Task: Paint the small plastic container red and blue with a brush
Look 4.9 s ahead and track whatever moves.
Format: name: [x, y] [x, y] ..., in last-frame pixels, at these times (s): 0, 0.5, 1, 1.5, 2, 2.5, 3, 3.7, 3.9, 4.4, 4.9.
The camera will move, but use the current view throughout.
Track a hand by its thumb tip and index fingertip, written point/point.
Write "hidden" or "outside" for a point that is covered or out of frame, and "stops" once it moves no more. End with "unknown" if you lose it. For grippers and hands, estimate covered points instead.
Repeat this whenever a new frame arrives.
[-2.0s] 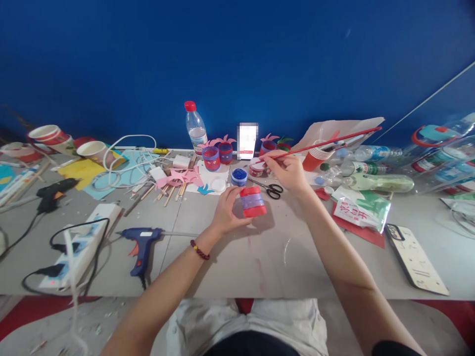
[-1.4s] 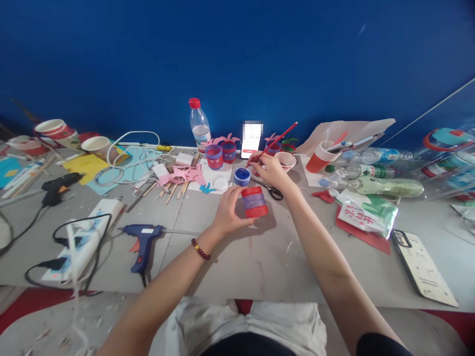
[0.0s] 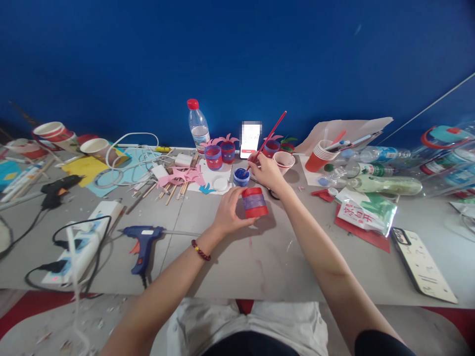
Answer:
small red and blue plastic container: [255, 203] [255, 203] [255, 203] [255, 204] [255, 204] [255, 204] [255, 204] [248, 196] [248, 196] [250, 199] [252, 200]
long red paintbrush: [266, 140] [266, 139] [264, 139] [266, 142] [260, 141] [257, 142] [263, 138] [300, 153] [299, 165] [315, 184] [313, 185]
right hand: [250, 163]/[248, 162] [252, 162]/[248, 159] [251, 162]/[247, 159] [251, 162]/[247, 159] [249, 163]/[245, 161] [248, 163]/[246, 160] [251, 161]/[247, 157] [281, 157]/[284, 156] [287, 167]/[288, 165] [289, 188]/[292, 187] [288, 188]/[290, 187]

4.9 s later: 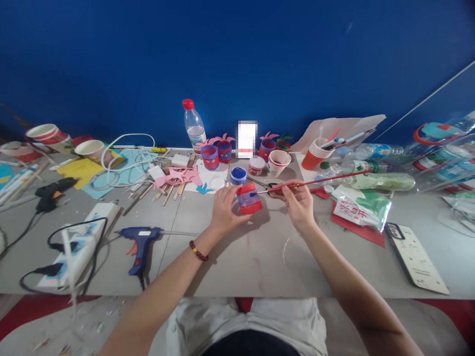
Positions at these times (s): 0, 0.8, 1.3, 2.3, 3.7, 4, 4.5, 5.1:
long red paintbrush: [308, 183] [313, 183] [313, 183] [317, 185] [318, 183] [312, 185] [324, 183] [318, 191]
right hand: [284, 186]/[286, 185] [285, 188]/[288, 187] [286, 186]/[288, 185] [285, 186]/[287, 186] [289, 186]/[291, 185] [282, 190]/[283, 189] [288, 185]/[290, 185] [276, 195]/[276, 194]

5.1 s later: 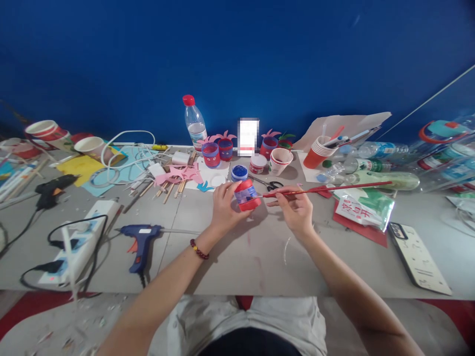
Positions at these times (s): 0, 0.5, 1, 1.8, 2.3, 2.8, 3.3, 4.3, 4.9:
long red paintbrush: [321, 190] [330, 183] [321, 192] [318, 190] [333, 187] [326, 186] [325, 189] [321, 189] [330, 185]
right hand: [278, 193]/[278, 193] [290, 187]/[292, 187] [277, 194]/[278, 193] [275, 195]/[276, 194] [290, 187]/[293, 188] [290, 187]/[292, 187] [282, 190]/[285, 189] [279, 193]/[280, 192] [287, 188]/[289, 187]

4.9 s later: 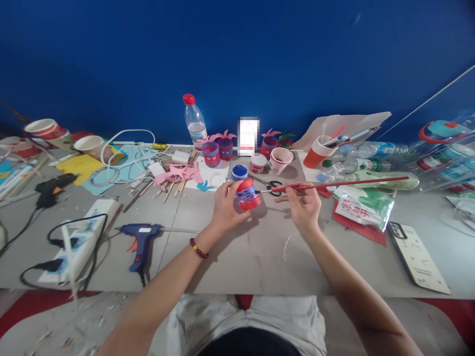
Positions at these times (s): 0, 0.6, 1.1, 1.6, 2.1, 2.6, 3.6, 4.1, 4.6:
long red paintbrush: [330, 184] [327, 185] [322, 188] [330, 188] [319, 187] [328, 183] [330, 182] [325, 193] [336, 186]
right hand: [287, 188]/[290, 186] [281, 188]/[283, 188] [282, 191]/[284, 189] [284, 189]/[284, 188] [279, 191]/[281, 190] [286, 187]/[288, 186] [287, 187]/[290, 186] [276, 196]/[277, 194] [287, 187]/[289, 186]

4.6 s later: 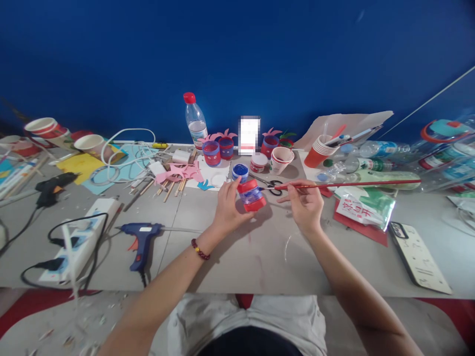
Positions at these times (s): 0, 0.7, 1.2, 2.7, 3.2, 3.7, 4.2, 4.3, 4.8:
long red paintbrush: [338, 185] [330, 187] [334, 188] [333, 184] [324, 189] [337, 188] [327, 195] [328, 195] [332, 193]
right hand: [288, 186]/[291, 185] [282, 191]/[284, 189] [287, 190]/[289, 188] [287, 188]/[289, 187] [277, 194]/[278, 193] [288, 189]/[290, 188] [275, 197]/[276, 196] [276, 196]/[278, 195] [285, 192]/[287, 190]

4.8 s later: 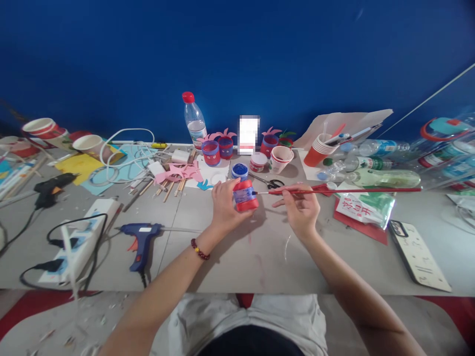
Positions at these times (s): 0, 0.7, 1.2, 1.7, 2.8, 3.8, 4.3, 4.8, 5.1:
long red paintbrush: [332, 192] [328, 190] [322, 193] [334, 189] [333, 219] [333, 244] [340, 235] [329, 250] [327, 280]
left hand: [256, 206]/[241, 179] [257, 210]/[246, 185] [260, 214]/[247, 184] [258, 208]/[243, 181] [263, 212]/[248, 184] [260, 209]/[250, 185] [264, 212]/[247, 183] [263, 210]/[248, 184] [261, 208]/[252, 186]
right hand: [285, 192]/[287, 190] [281, 191]/[283, 190] [276, 196]/[277, 195] [282, 190]/[284, 188] [268, 205]/[264, 201] [263, 214]/[257, 208] [269, 207]/[265, 201] [268, 209]/[263, 201] [261, 220]/[253, 214]

